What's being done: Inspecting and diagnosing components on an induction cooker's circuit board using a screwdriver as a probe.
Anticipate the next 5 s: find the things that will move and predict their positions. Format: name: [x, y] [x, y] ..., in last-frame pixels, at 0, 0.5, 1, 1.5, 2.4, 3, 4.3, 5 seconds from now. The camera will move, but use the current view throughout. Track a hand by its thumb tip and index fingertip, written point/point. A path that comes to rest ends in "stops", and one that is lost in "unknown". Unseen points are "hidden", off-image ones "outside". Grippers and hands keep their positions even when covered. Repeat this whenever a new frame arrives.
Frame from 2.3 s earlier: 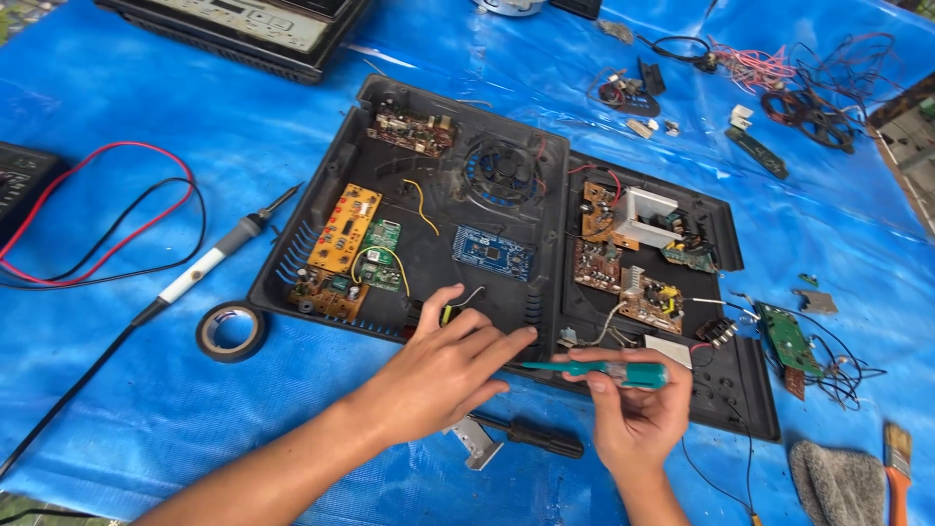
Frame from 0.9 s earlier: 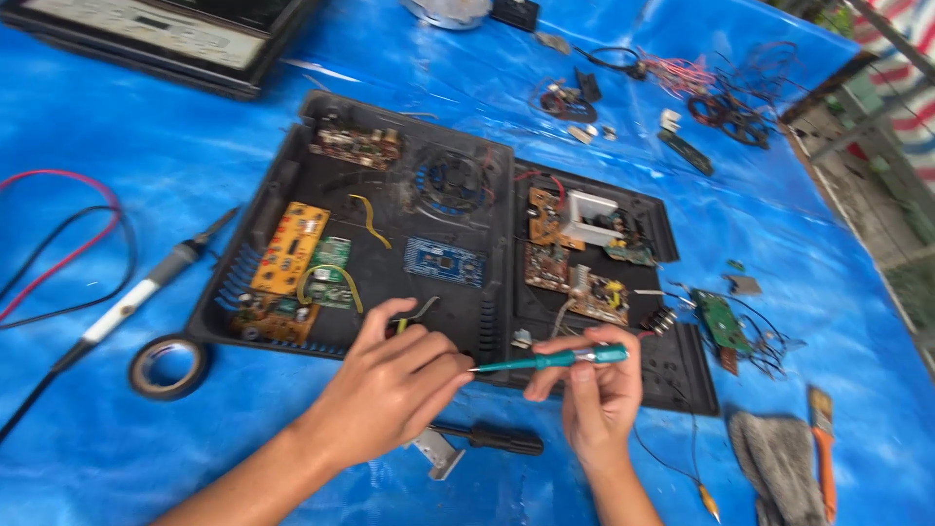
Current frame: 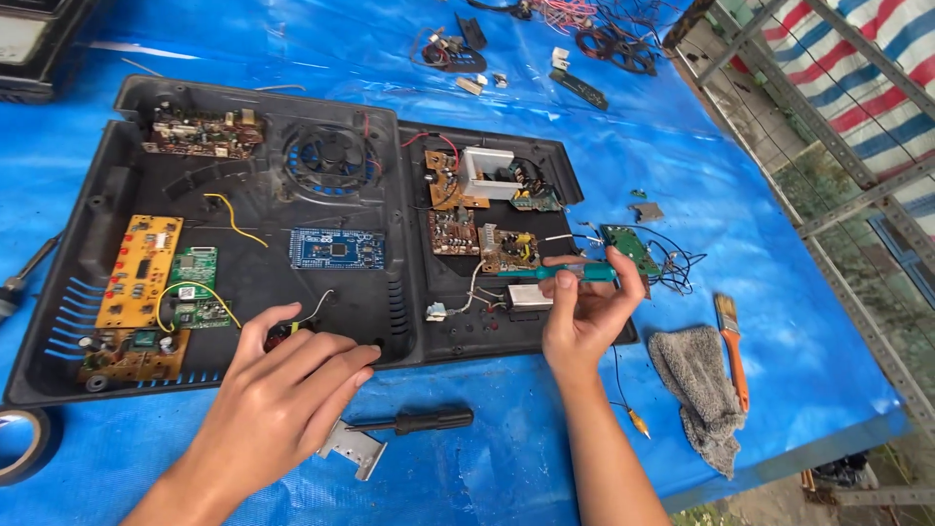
teal tester screwdriver: [552, 272] [573, 270] [525, 278] [526, 279] [591, 272] [573, 268] [577, 270] [581, 269]
right hand: [567, 274]/[606, 254] [576, 272]/[621, 251] [520, 279]/[547, 250] [523, 277]/[552, 248] [591, 259]/[625, 245] [575, 259]/[600, 237] [579, 257]/[603, 238] [583, 255]/[609, 235]

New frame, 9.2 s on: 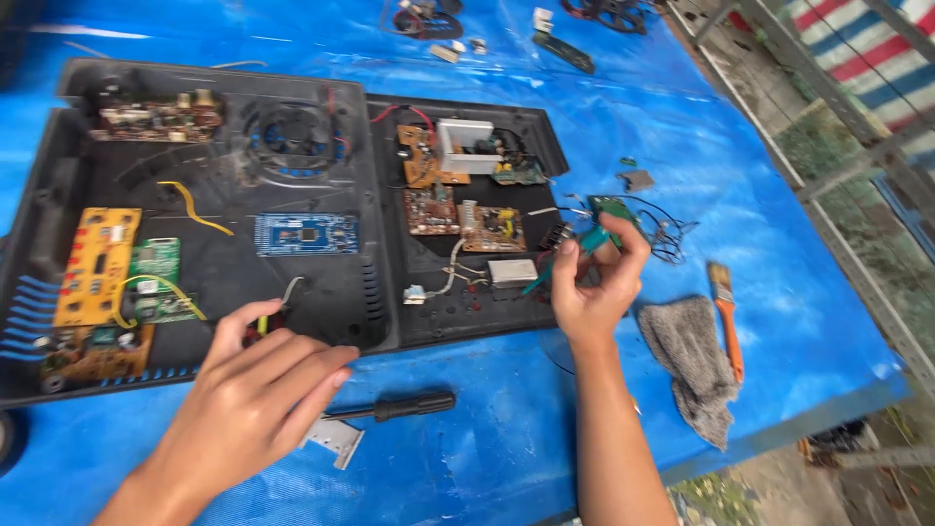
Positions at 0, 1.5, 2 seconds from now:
teal tester screwdriver: [567, 259] [502, 269] [790, 275]
left hand: [342, 371]/[352, 358] [270, 361]/[275, 347] [322, 361]/[328, 356]
right hand: [572, 242]/[602, 222] [490, 265]/[500, 245] [748, 261]/[759, 266]

